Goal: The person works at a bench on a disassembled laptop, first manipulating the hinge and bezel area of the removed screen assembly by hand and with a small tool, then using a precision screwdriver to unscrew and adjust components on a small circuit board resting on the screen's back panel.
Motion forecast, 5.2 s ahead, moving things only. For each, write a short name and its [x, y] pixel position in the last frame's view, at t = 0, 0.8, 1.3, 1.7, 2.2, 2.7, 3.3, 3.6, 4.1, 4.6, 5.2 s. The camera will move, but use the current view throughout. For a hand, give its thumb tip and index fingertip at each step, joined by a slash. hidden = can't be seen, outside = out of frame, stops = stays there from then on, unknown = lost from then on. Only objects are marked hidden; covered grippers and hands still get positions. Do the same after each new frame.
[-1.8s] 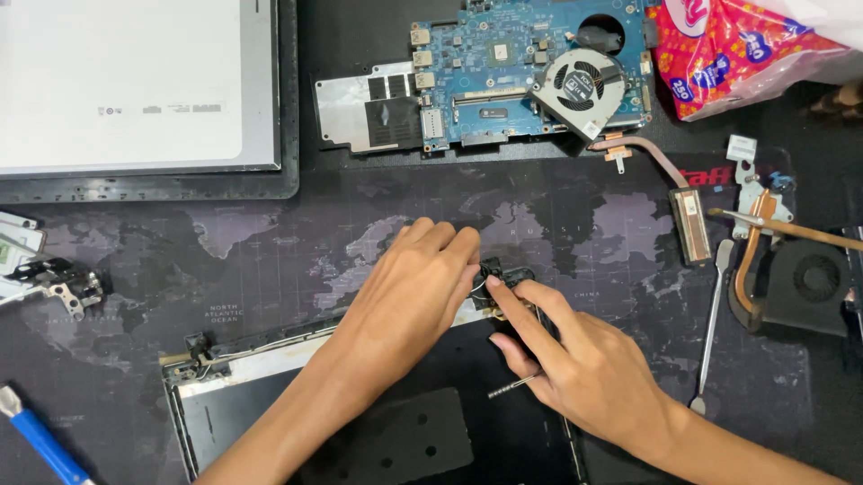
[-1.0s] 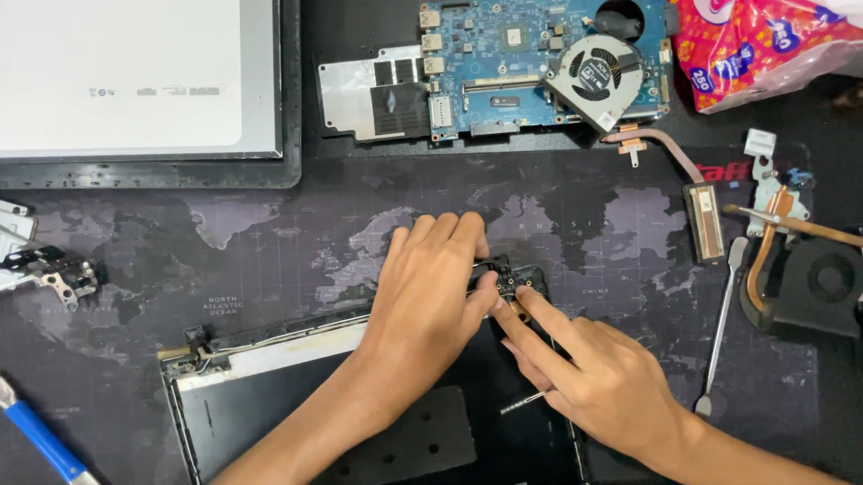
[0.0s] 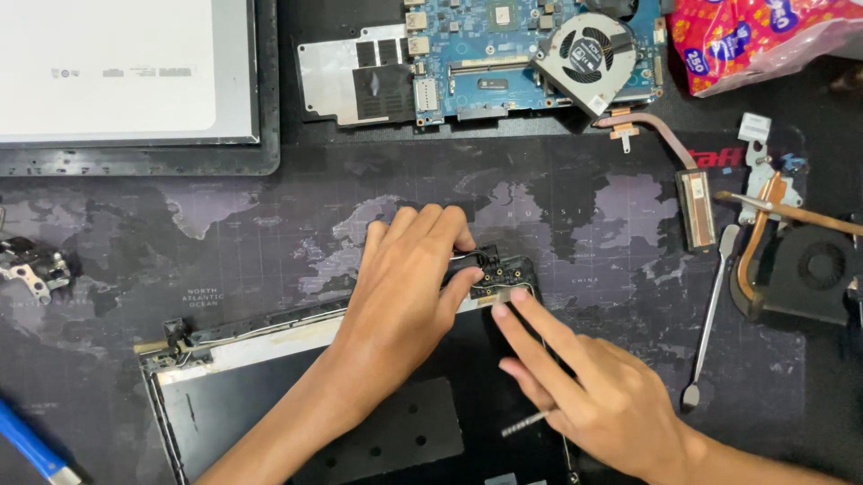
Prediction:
metal tweezers: [533, 420] [509, 379] [498, 369] [508, 366] [503, 372] [486, 323] [493, 325] [509, 324] [632, 268] [584, 234] hidden
laptop hinge with long metal bracket: [11, 267] [11, 267] [11, 267] [11, 267] [11, 267] [11, 267] [11, 267] [11, 267] [11, 267] [11, 267] outside
left hand: [475, 272]/[462, 253] [462, 302]/[459, 232] [305, 404]/[247, 372] [227, 400]/[161, 368] [222, 410]/[174, 369] [197, 343]/[163, 302] [200, 335]/[176, 297] [212, 322]/[181, 289] [370, 318]/[339, 266] [397, 349]/[392, 301] outside
right hand: [514, 363]/[507, 311] [497, 336]/[501, 275] [486, 328]/[493, 274] [492, 333]/[496, 279] [486, 327]/[490, 275] [466, 283]/[464, 224] [482, 281]/[480, 220] [485, 282]/[486, 216] [595, 271]/[618, 198] [580, 263]/[579, 215] [557, 226]/[551, 218]

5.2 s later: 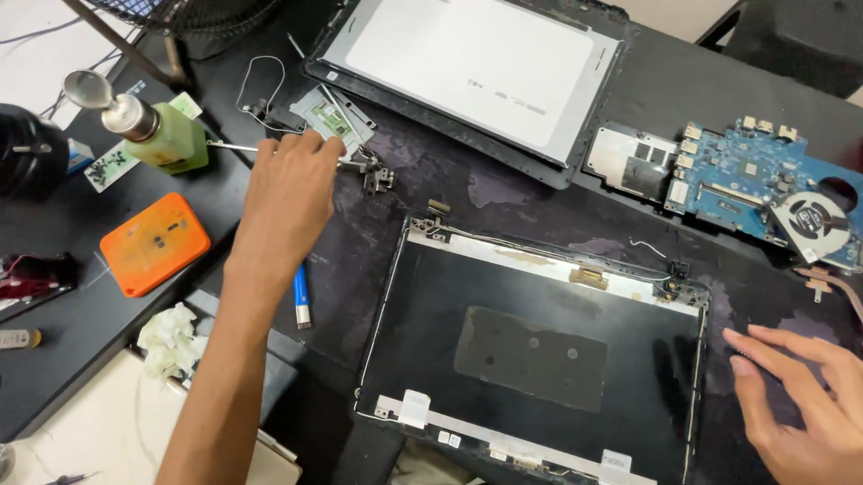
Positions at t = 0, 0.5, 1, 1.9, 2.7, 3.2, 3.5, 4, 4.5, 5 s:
laptop hinge with long metal bracket: [310, 156] [310, 180] [319, 176] [313, 181] [324, 167] [362, 168] [343, 147] [362, 172] [406, 218] [438, 246]
second laptop hinge with metal bracket: [347, 123] [315, 116] [351, 120] [369, 141] [371, 142] [373, 133] [368, 141] stops
left hand: [321, 173]/[335, 156] [346, 180]/[352, 175] [363, 182]/[388, 161] [363, 195]/[399, 157] [362, 199]/[404, 164] [372, 198]/[402, 162] [362, 184]/[388, 149] [419, 204]/[425, 175] [529, 254]/[524, 237] [596, 314]/[607, 290]
right hand: [739, 356]/[740, 345] [665, 317]/[658, 292] [634, 319]/[626, 299] [625, 316]/[618, 293] [487, 213]/[474, 196] [404, 212]/[404, 188] [421, 169]/[428, 167] [631, 214]/[633, 206] outside outside

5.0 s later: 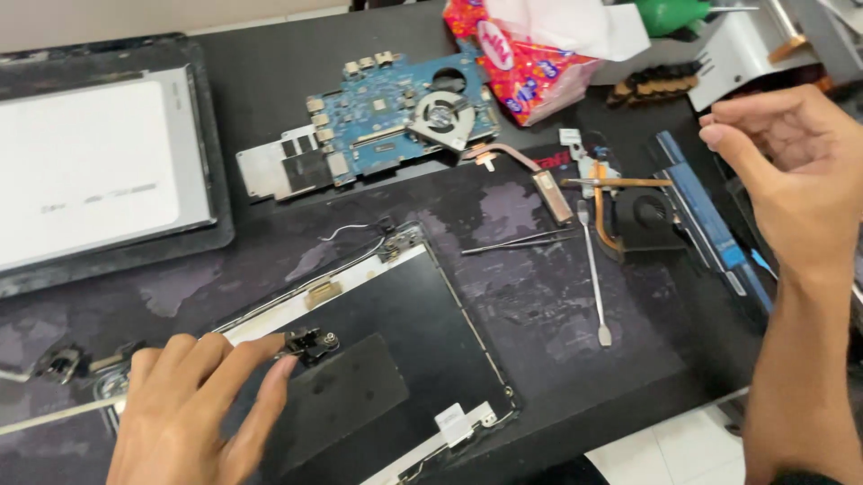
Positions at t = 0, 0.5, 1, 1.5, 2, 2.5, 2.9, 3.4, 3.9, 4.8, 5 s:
laptop hinge with long metal bracket: [162, 391] [326, 313] [383, 322] [444, 308] [424, 307] [316, 311] [293, 306] [231, 307] [232, 354] [457, 343] [447, 335]
black and blue precision screwdriver: [758, 257] [758, 257] [758, 257] [758, 257] [750, 250] [766, 208] [539, 229] [512, 210] [546, 247] stops
left hand: [286, 366]/[280, 338] [432, 336]/[429, 300] [481, 356]/[483, 324] [538, 361]/[538, 333] [520, 356]/[523, 322] [429, 338]/[427, 303] [403, 324]/[386, 314] [358, 315]/[349, 300] [352, 326]/[348, 285] [367, 314]/[363, 297] [402, 337]/[401, 317]
right hand: [706, 128]/[722, 118] [780, 169]/[784, 155] [834, 241]/[848, 225] [822, 266]/[827, 247] [775, 270]/[787, 256] [803, 229]/[812, 213] [558, 247]/[556, 216] [399, 297]/[377, 266] [373, 287]/[357, 258] [425, 247]/[415, 228] [417, 244]/[409, 228]

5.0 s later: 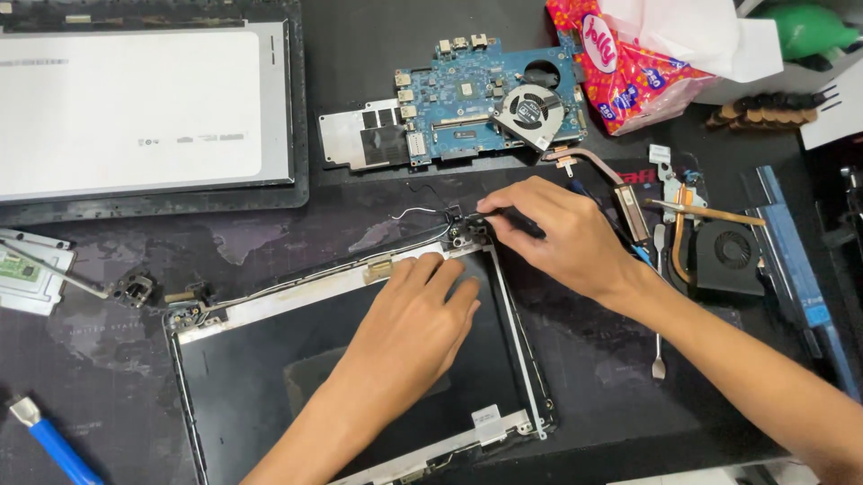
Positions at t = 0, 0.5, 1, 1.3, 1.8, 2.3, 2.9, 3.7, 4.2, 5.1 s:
left hand: [466, 315]/[467, 295] [459, 318]/[470, 267] [467, 317]/[468, 268] [469, 315]/[471, 267] [468, 316]/[472, 268] [466, 317]/[475, 265] [460, 321]/[485, 269] [511, 356]/[490, 273] [515, 360]/[487, 270] [524, 368]/[490, 268]
right hand: [494, 222]/[490, 203] [489, 214]/[487, 200] [489, 220]/[484, 206] [486, 222]/[480, 206] [486, 226]/[479, 209] [482, 229]/[474, 213] [479, 225]/[473, 214] stops

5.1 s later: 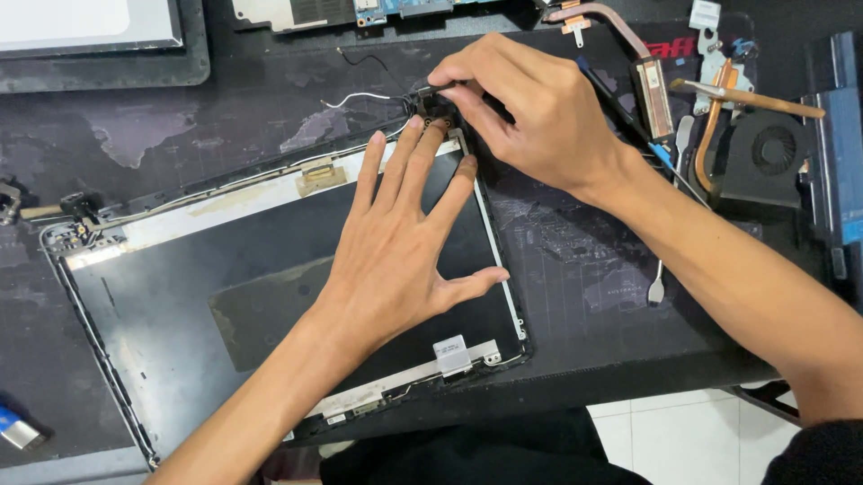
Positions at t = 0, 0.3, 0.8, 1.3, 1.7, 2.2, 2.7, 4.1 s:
laptop hinge with long metal bracket: [488, 226] [487, 227] [485, 229] [487, 225] [492, 224] [491, 222] [496, 220] [476, 177]
black and blue precision screwdriver: [639, 132] [639, 132] [639, 132] [639, 132] [639, 132] [639, 132] [639, 132] [759, 86]
left hand: [509, 276]/[471, 154] [512, 282]/[467, 156] [516, 297]/[463, 155] [518, 296]/[462, 159] [519, 293]/[465, 159] [515, 279]/[464, 149] [487, 265]/[467, 148] [547, 236]/[564, 166]
right hand: [460, 86]/[455, 79] [458, 87]/[452, 80] [457, 93]/[450, 81] [541, 336]/[528, 305] [530, 372]/[528, 322] [524, 384]/[524, 321] [529, 349]/[527, 311] [693, 75]/[696, 39]

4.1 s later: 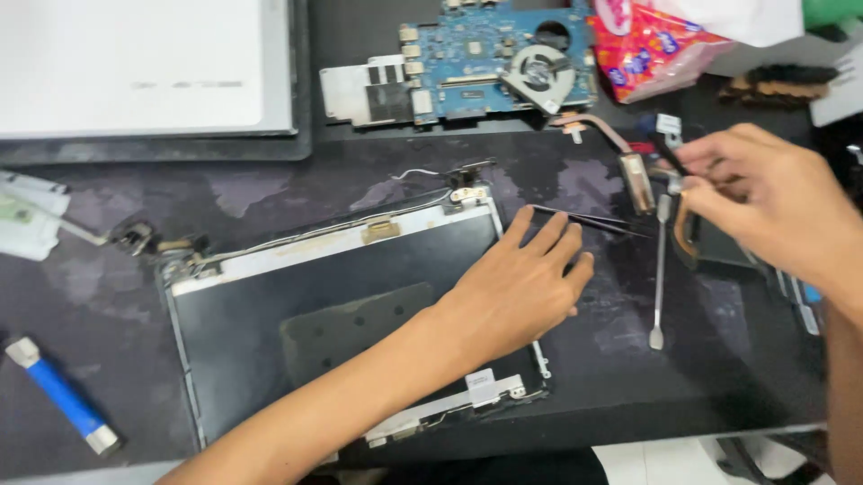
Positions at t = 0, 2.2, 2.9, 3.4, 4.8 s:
black and blue precision screwdriver: [728, 205] hidden outside hidden [519, 274]
left hand: [565, 309]/[579, 253] outside outside outside outside

